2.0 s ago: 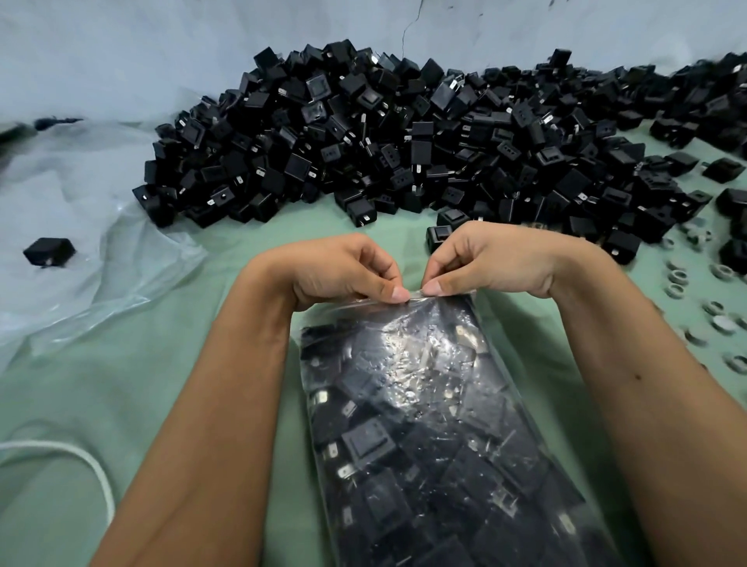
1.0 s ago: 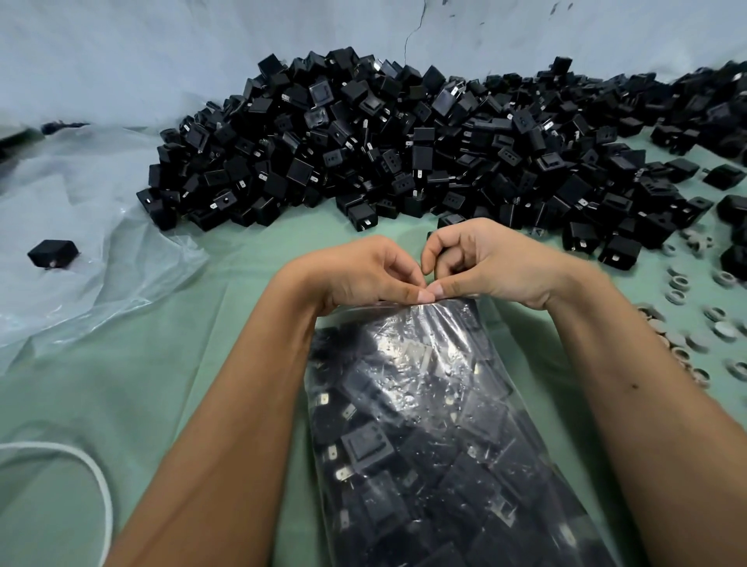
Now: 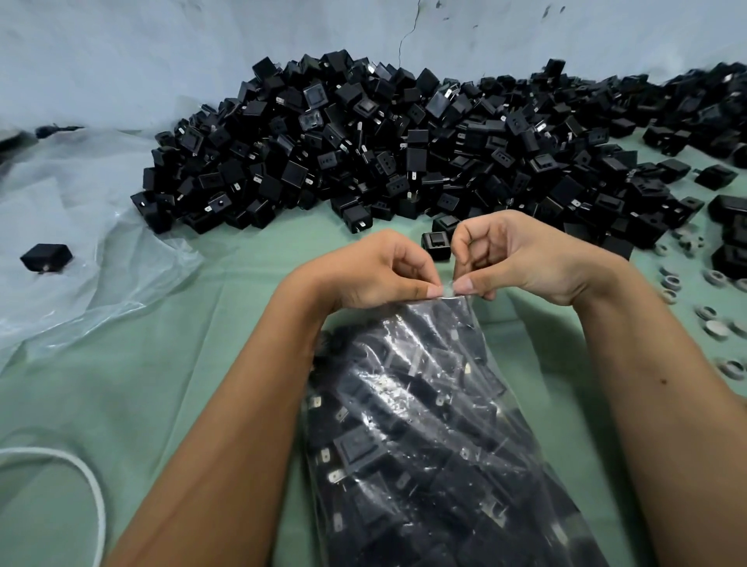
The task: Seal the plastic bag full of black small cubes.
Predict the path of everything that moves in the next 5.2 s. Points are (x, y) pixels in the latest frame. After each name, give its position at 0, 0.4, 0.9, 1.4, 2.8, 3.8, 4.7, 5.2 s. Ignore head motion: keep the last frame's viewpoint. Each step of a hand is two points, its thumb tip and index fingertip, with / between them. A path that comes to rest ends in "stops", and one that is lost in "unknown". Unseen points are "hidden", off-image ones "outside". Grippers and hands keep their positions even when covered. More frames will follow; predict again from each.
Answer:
left hand: (438, 295)/(435, 301) (449, 291)/(438, 301) (414, 303)/(410, 310) (423, 300)/(415, 307) (404, 316)/(400, 316) (405, 313)/(406, 319) (421, 311)/(417, 316) (446, 303)/(435, 314)
right hand: (456, 292)/(463, 270) (454, 294)/(463, 275) (454, 299)/(464, 281) (438, 303)/(436, 290) (413, 299)/(418, 311) (426, 290)/(442, 306) (459, 303)/(463, 312) (448, 305)/(458, 312)

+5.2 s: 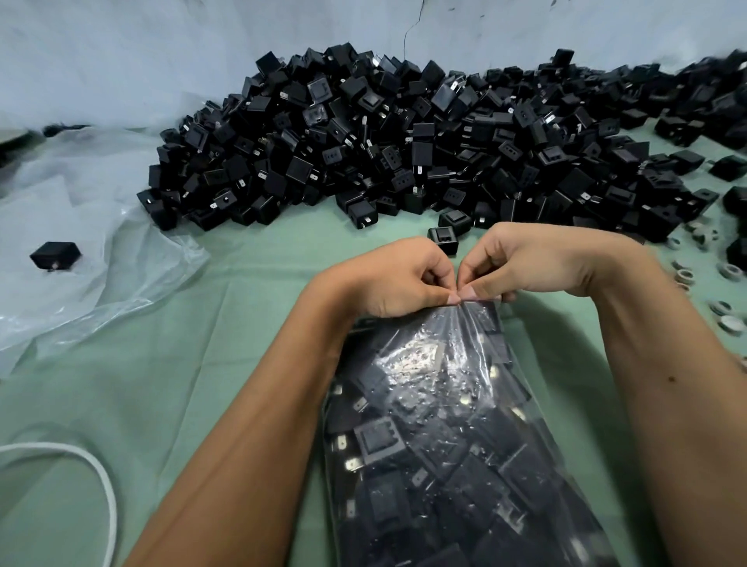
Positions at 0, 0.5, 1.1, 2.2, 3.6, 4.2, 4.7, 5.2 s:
clear plastic bag of black cubes: (446, 444) (448, 442) (456, 436) stops
left hand: (453, 299)/(442, 310) (430, 301)/(422, 314) (386, 303)/(371, 308) (344, 305)/(343, 308) (330, 311)/(335, 292) (337, 307)/(338, 286) (362, 307)/(363, 297) (377, 306)/(379, 303)
right hand: (455, 300)/(466, 308) (449, 296)/(458, 306) (426, 287)/(426, 297) (348, 301)/(356, 311) (341, 307)/(351, 312) (353, 307)/(362, 314) (384, 276)/(419, 300) (419, 290)/(436, 304)

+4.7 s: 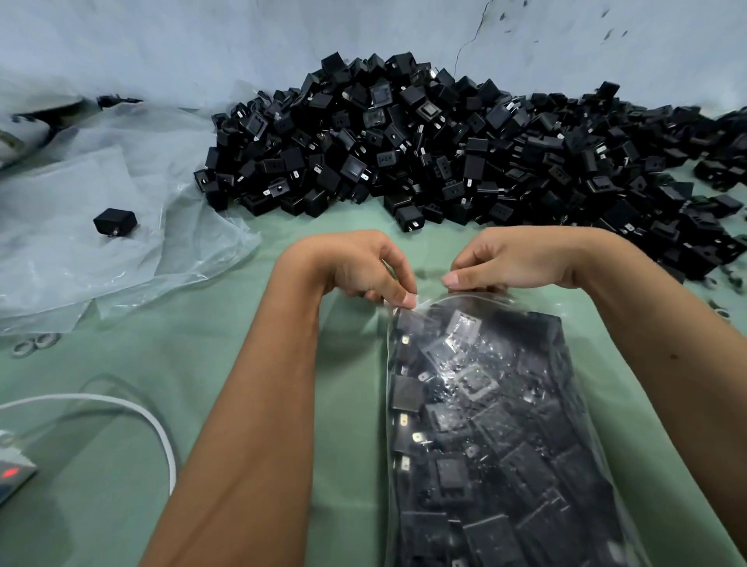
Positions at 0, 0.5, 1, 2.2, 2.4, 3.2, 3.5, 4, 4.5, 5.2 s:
left hand: (409, 307)/(410, 298) (423, 308)/(425, 305) (413, 310)/(420, 298) (429, 309)/(430, 301) (434, 309)/(432, 302) (417, 305)/(422, 310) (427, 307)/(427, 311) (435, 311)/(430, 316) (468, 317)/(465, 319) (458, 312)/(459, 316)
right hand: (439, 280)/(467, 307) (468, 298)/(483, 313) (436, 303)/(435, 308) (439, 305)/(452, 288) (441, 305)/(450, 289) (426, 303)/(446, 316) (444, 305)/(457, 315) (464, 292)/(510, 311) (484, 309)/(493, 323) (469, 309)/(485, 320)

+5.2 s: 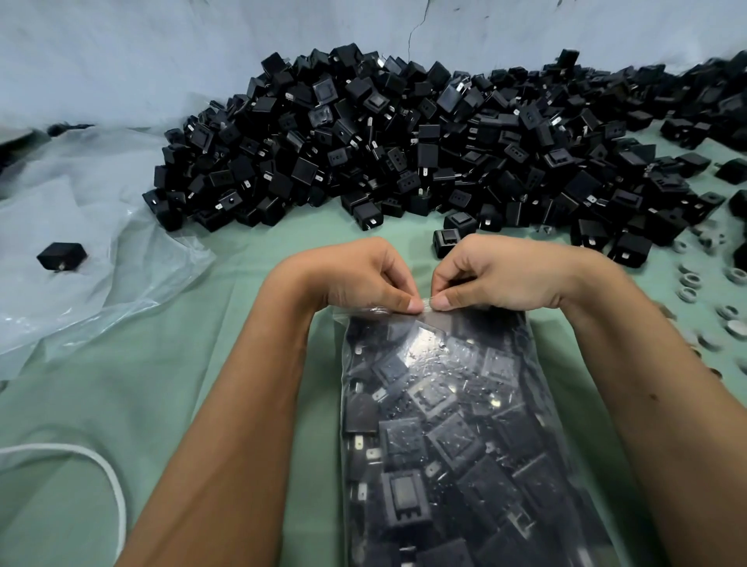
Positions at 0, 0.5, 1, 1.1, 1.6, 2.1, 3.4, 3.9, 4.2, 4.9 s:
left hand: (418, 308)/(420, 313) (409, 312)/(410, 319) (371, 317)/(373, 317) (373, 315)/(375, 317) (378, 304)/(373, 312) (374, 303)/(373, 308) (409, 302)/(404, 309) (406, 300)/(400, 312) (445, 301)/(436, 311) (452, 297)/(443, 305)
right hand: (428, 304)/(445, 314) (414, 304)/(420, 314) (403, 302)/(411, 313) (391, 308)/(397, 315) (374, 301)/(380, 307) (385, 297)/(400, 308) (419, 304)/(433, 310) (448, 290)/(478, 308) (449, 297)/(466, 307) (476, 286)/(485, 300)

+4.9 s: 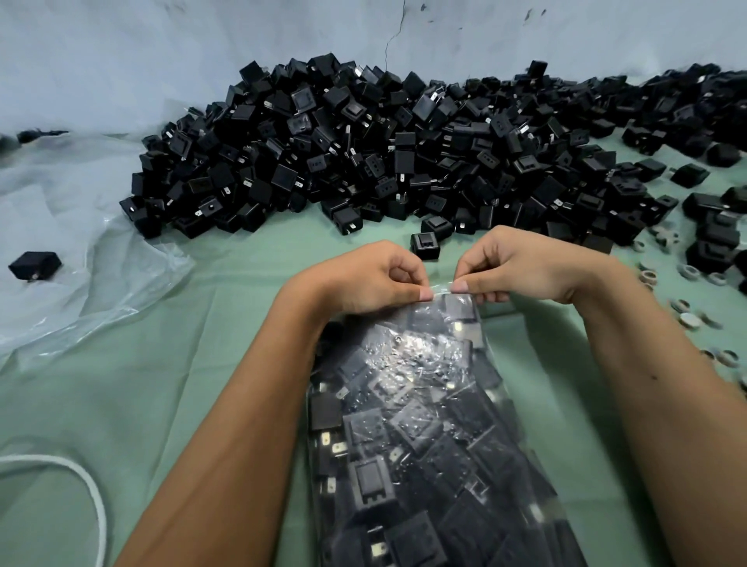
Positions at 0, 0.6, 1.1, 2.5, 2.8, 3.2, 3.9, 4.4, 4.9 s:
left hand: (428, 297)/(420, 306) (438, 284)/(422, 295) (424, 285)/(412, 302) (408, 297)/(405, 305) (407, 299)/(408, 308) (428, 289)/(417, 297) (413, 298)/(409, 303) (403, 301)/(399, 308) (409, 299)/(399, 311)
right hand: (450, 287)/(460, 300) (437, 285)/(443, 293) (441, 288)/(429, 271) (436, 290)/(425, 275) (439, 292)/(434, 278) (435, 290)/(446, 270) (437, 293)/(439, 275) (437, 295)/(439, 277) (424, 299)/(413, 282)

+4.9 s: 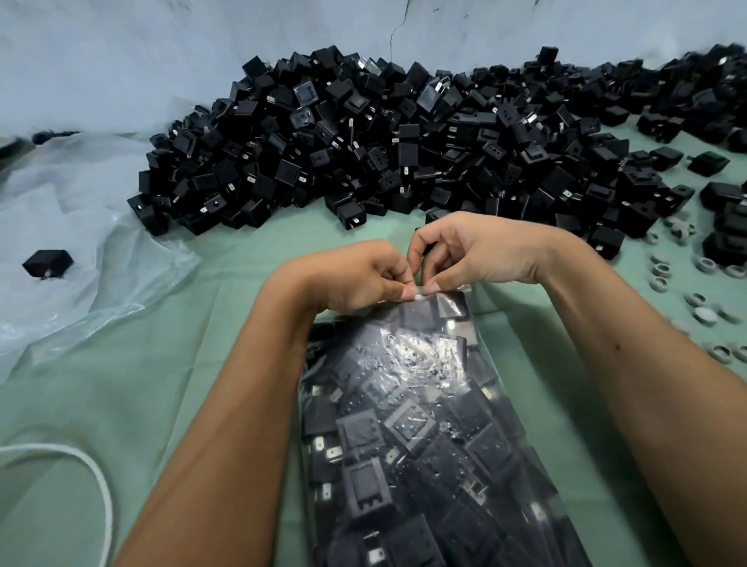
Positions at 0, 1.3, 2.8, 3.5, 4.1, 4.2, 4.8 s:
clear plastic bag of black cubes: (420, 440) (422, 442) (424, 439) (423, 441) (424, 444) (421, 444) (422, 457)
left hand: (412, 294)/(401, 306) (406, 299)/(400, 308) (373, 306)/(372, 308) (350, 309)/(348, 310) (323, 312)/(331, 312) (327, 313)/(331, 312) (306, 321)/(306, 324)
right hand: (427, 294)/(416, 277) (422, 301)/(418, 282) (398, 303)/(396, 273) (384, 305)/(378, 277) (394, 300)/(390, 287) (415, 298)/(405, 286) (464, 296)/(456, 294)

